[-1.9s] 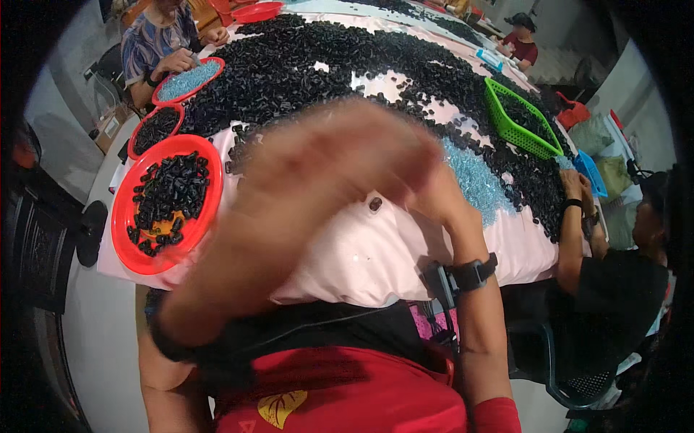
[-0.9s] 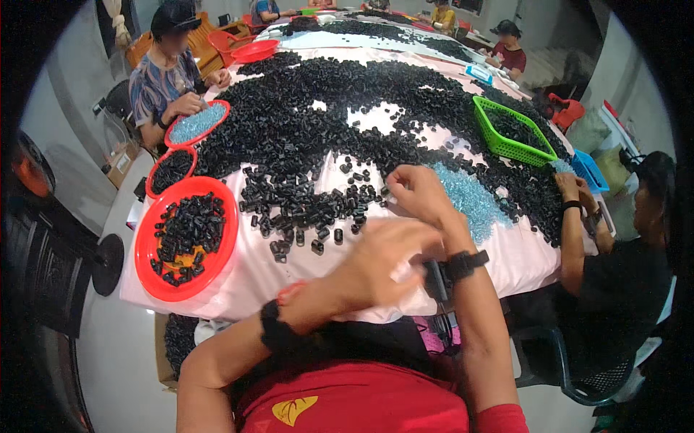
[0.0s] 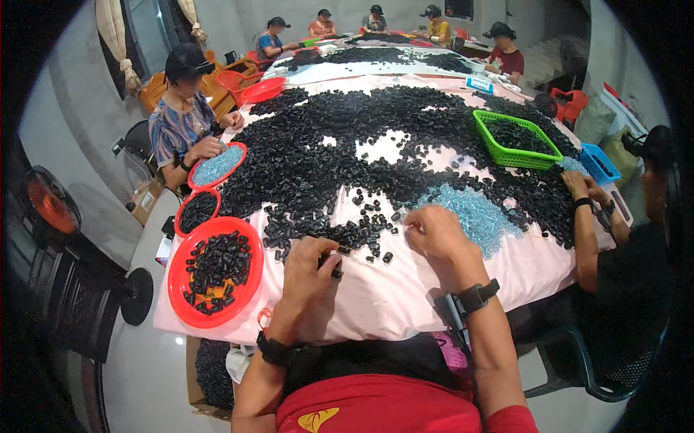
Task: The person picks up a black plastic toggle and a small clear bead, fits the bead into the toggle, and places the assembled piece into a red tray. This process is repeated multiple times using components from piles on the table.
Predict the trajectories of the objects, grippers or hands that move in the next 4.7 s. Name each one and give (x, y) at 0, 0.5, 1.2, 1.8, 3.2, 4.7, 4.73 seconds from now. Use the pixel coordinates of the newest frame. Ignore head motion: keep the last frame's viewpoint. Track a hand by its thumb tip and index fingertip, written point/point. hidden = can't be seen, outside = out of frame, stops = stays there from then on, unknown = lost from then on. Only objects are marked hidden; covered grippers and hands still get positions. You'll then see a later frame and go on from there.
black plastic toggle: (336, 268) (333, 265) (336, 262) (366, 250) (332, 259) (346, 259) (347, 263)
left hand: (338, 260)/(335, 248) (341, 264)/(341, 254) (347, 260)/(345, 254) (361, 251)/(361, 251) (341, 261)/(339, 252) (344, 256)/(351, 250) (345, 258)/(352, 253)
right hand: (413, 231)/(408, 224) (416, 237)/(415, 232) (423, 228)/(424, 222) (375, 245)/(375, 244) (378, 241)/(377, 237) (370, 248)/(363, 233) (382, 237)/(377, 224)

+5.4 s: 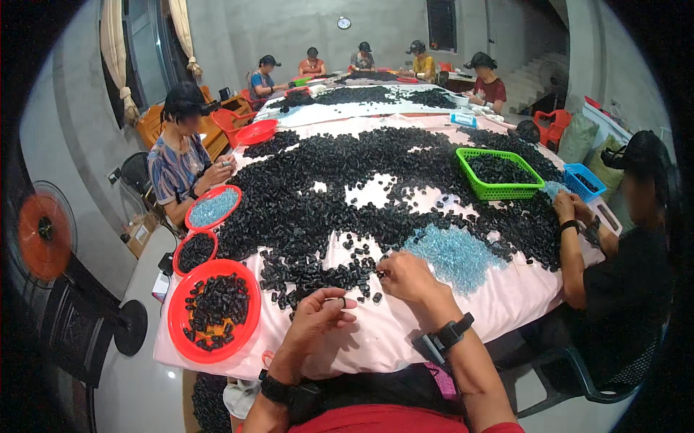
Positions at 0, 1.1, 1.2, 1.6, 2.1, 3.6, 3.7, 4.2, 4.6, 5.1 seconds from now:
small clear bead: hidden (386, 264) (383, 266) (384, 270) (385, 276) (343, 293) hidden hidden hidden hidden
left hand: (338, 298)/(341, 291) (348, 304)/(354, 296) (348, 305)/(354, 297) (347, 304)/(353, 295) (348, 305)/(355, 298) (347, 301)/(347, 300) (345, 301)/(345, 300) (337, 294)/(343, 295) (334, 291)/(340, 292) (336, 289)/(349, 286)
right hand: (387, 278)/(383, 272) (397, 272)/(393, 263) (393, 275)/(390, 265) (407, 264)/(405, 258) (392, 279)/(389, 271) (354, 296)/(354, 293) (354, 297)/(354, 294) (346, 303)/(340, 292) (339, 307)/(331, 285) (342, 305)/(334, 283)

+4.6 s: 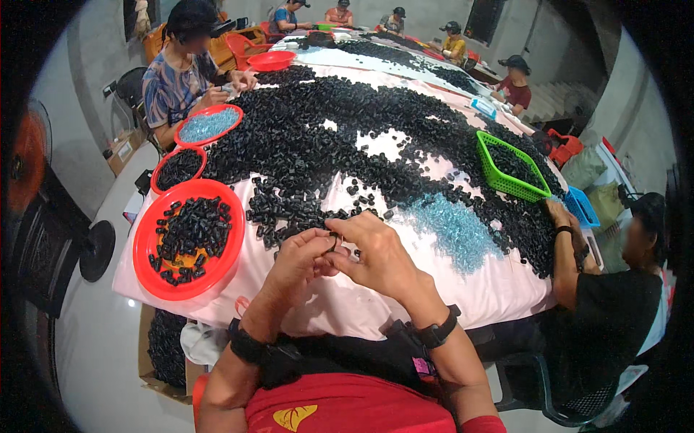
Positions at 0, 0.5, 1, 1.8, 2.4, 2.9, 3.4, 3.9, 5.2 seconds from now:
black plastic toggle: (334, 241) (340, 242) (348, 241) (351, 242) (347, 239) (349, 232) (348, 235) (349, 233) (345, 242)
left hand: (333, 236)/(339, 239) (337, 234)/(349, 235) (341, 240)/(357, 248) (344, 240)/(357, 245) (343, 240)/(355, 241) (338, 231)/(351, 229) (345, 241)/(351, 233) (341, 238)/(346, 229) (340, 244)/(343, 239)
right hand: (336, 256)/(333, 228) (339, 254)/(335, 227) (344, 253)/(341, 231) (347, 256)/(342, 233) (350, 251)/(343, 230) (361, 229)/(348, 218) (355, 231)/(349, 222) (358, 234)/(353, 224) (353, 241)/(352, 238)

